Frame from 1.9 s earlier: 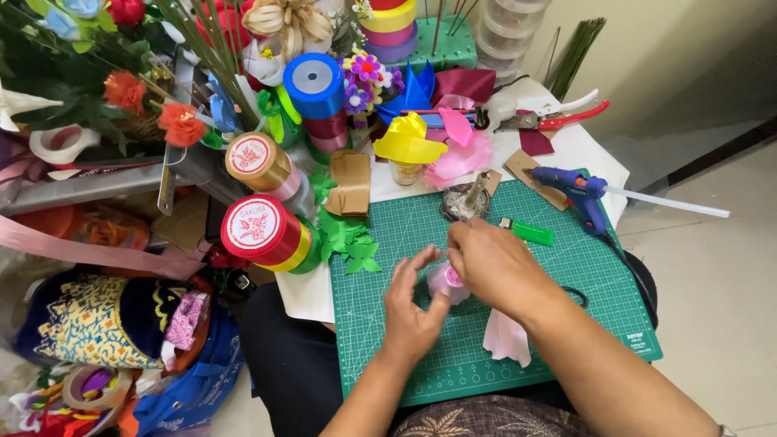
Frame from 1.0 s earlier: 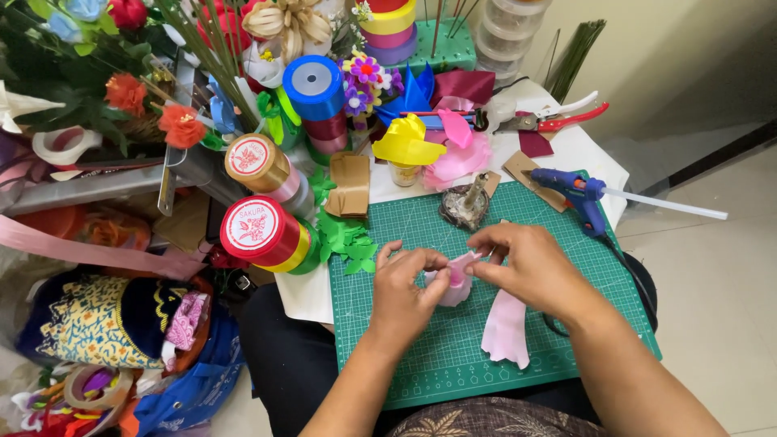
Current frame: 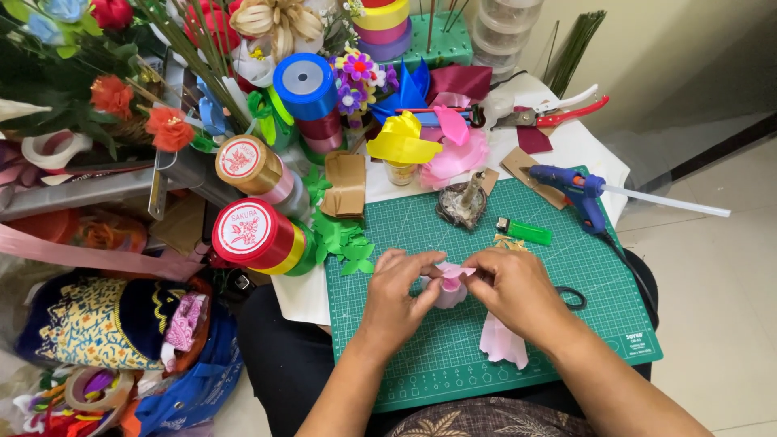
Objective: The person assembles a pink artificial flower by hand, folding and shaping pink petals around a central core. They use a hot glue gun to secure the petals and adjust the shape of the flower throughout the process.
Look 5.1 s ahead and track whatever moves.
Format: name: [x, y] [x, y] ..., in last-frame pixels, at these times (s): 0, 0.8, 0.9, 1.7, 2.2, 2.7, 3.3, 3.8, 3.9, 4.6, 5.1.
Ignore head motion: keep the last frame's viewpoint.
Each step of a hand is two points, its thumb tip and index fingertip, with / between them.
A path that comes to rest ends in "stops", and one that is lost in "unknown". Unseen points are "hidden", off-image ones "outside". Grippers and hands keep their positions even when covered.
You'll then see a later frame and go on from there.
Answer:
left hand: [440, 278]/[445, 257] [442, 282]/[449, 275] [441, 283]/[447, 278] [443, 303]/[439, 298] [443, 304]/[438, 300] [438, 300]/[438, 297] [450, 300]/[445, 292] [449, 290]/[448, 281] [446, 290]/[447, 282] [447, 289]/[433, 286] [444, 295]/[442, 295]
right hand: [468, 277]/[460, 272] [465, 277]/[449, 272] [464, 279]/[450, 274] [471, 306]/[463, 291] [472, 307]/[463, 296] [471, 311]/[463, 297] [463, 302]/[464, 292] [465, 290]/[457, 280] [463, 289]/[457, 281] [454, 286]/[454, 279] [451, 290]/[450, 283]

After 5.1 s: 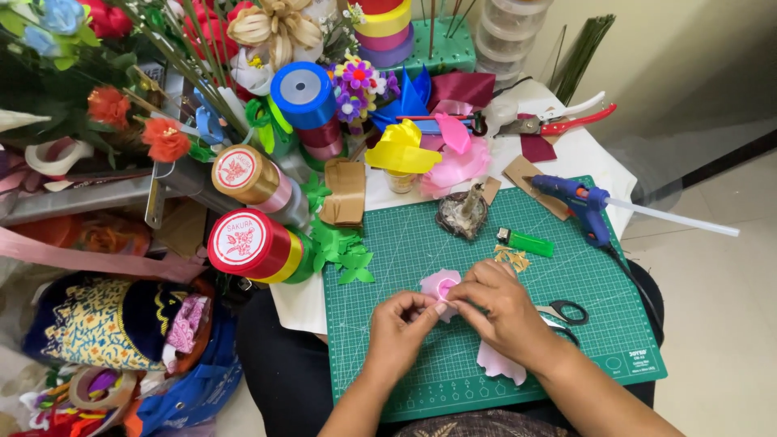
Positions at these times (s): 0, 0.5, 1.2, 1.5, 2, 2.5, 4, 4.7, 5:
left hand: [443, 307]/[441, 307] [442, 306]/[444, 305] [439, 305]/[441, 306] [434, 301]/[439, 304] [449, 310]/[449, 295] [461, 303]/[457, 298] [449, 292]/[442, 295] [451, 295]/[445, 295] [473, 309]/[447, 267]
right hand: [449, 304]/[448, 297] [447, 305]/[450, 300] [448, 308]/[451, 304] [447, 306]/[450, 303] [447, 305]/[451, 304] [471, 303]/[466, 298] [458, 298]/[459, 292] [467, 294]/[454, 289] [632, 253]/[657, 257]

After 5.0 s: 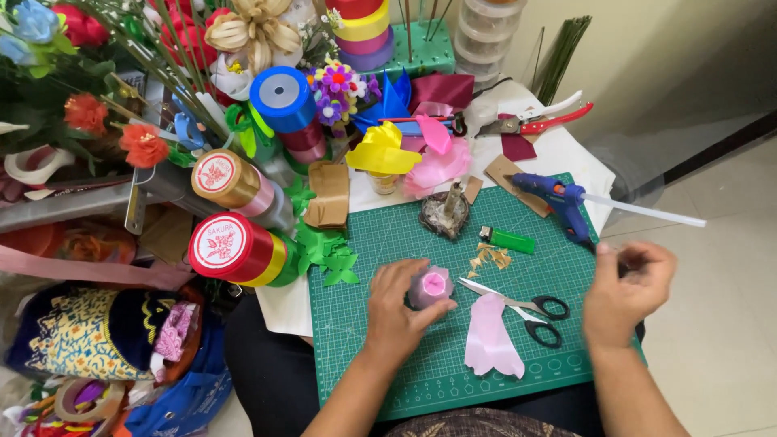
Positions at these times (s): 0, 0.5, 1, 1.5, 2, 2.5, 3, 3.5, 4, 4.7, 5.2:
blue hot glue gun: [559, 197] [558, 196] [592, 245] [515, 316] [506, 313] [503, 312] [503, 313] [508, 312] [510, 313] [587, 205] [571, 194]
left hand: [455, 305]/[429, 264] [455, 313]/[426, 249] [469, 293]/[437, 264] [455, 280]/[443, 274] [452, 280]/[442, 274] [453, 280]/[442, 274] [453, 279]/[442, 275] [454, 281]/[442, 274] [454, 279]/[443, 275] [464, 289]/[445, 267] [500, 340]/[493, 341]
right hand: [608, 246]/[631, 249] [550, 216]/[565, 223] [585, 266]/[577, 250] [515, 341]/[513, 323] [508, 338]/[511, 338] [507, 336]/[508, 325] [508, 337]/[512, 328] [513, 337]/[516, 336] [515, 339]/[524, 344] [579, 221]/[582, 217] [552, 220]/[567, 213]

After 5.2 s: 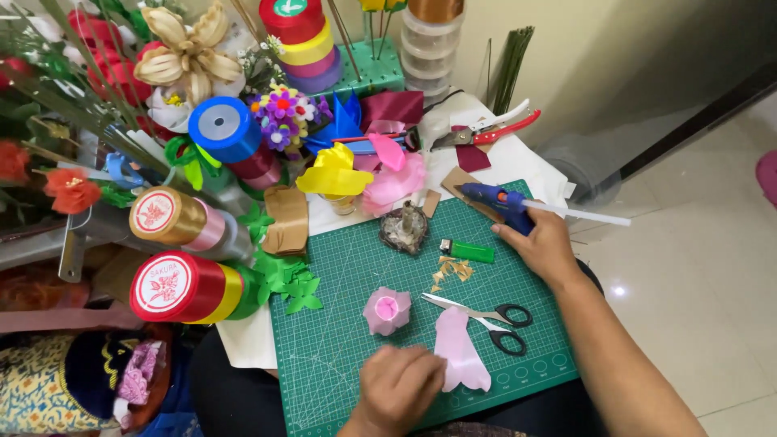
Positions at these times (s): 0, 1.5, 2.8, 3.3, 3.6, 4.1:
blue hot glue gun: [500, 203] [479, 207] stops
pink ribbon petal strip: [463, 351] [459, 342] [393, 283] [392, 288] [397, 285] [408, 294]
left hand: [444, 361]/[437, 362] [432, 349]/[400, 302] [379, 301]/[345, 252] [373, 302]/[335, 251] [390, 317]/[382, 304] [395, 330]/[380, 325]
right hand: [492, 227]/[508, 217] [444, 333]/[449, 323] [400, 305]/[384, 275] [396, 317]/[392, 291] [402, 322]/[403, 295] [420, 325]/[426, 300]

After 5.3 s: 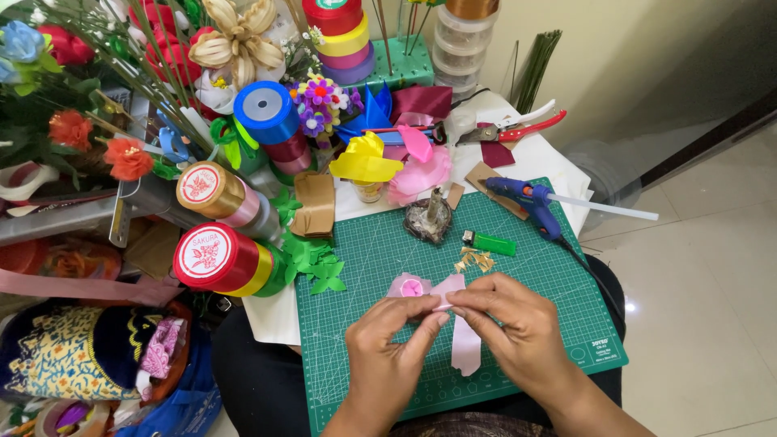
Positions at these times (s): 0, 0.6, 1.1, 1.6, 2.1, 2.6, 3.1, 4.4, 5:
pink ribbon petal strip: [447, 296] [442, 304] [446, 311] [444, 304] [437, 305] [440, 310] [440, 314] [451, 300] [439, 280]
left hand: [445, 316]/[438, 301] [440, 316]/[439, 314] [429, 314]/[432, 314] [435, 317]/[430, 306] [435, 317]/[410, 267] [439, 320]/[411, 271] [426, 324]/[421, 294] [412, 319]/[394, 270] [435, 307]/[413, 275]
right hand: [457, 310]/[447, 295] [452, 318]/[452, 312] [465, 308]/[465, 305] [482, 298]/[465, 286] [467, 311]/[455, 307] [447, 326]/[448, 297] [450, 321]/[446, 304] [453, 302]/[454, 304] [442, 273]/[457, 282]

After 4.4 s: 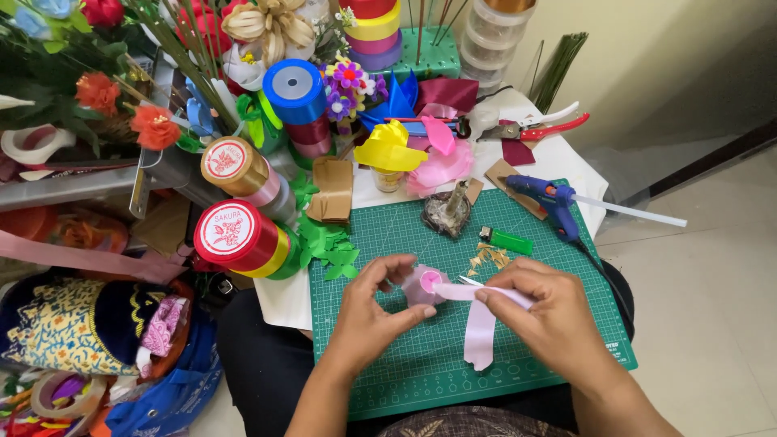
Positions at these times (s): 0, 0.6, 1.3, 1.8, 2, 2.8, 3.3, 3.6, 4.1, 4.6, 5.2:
pink ribbon petal strip: [476, 293] [462, 273] [438, 271] [437, 271] [446, 270] [442, 275] [449, 282] [449, 283] [451, 290] [453, 303] [457, 307]
left hand: [433, 309]/[416, 260] [452, 300]/[431, 266] [450, 293]/[430, 270] [450, 292]/[430, 270] [451, 295]/[427, 268] [427, 282]/[430, 280] [429, 285]/[432, 281] [428, 288]/[430, 284] [432, 288]/[433, 286] [434, 298]/[431, 291] [437, 299]/[434, 297]
right hand: [479, 295]/[479, 297] [467, 266]/[481, 276] [438, 272]/[460, 280] [436, 278]/[449, 275] [435, 279]/[438, 253] [454, 280]/[442, 277] [451, 278]/[441, 277] [453, 280]/[444, 280] [446, 281]/[440, 276] [457, 294]/[450, 285] [457, 297]/[455, 283]

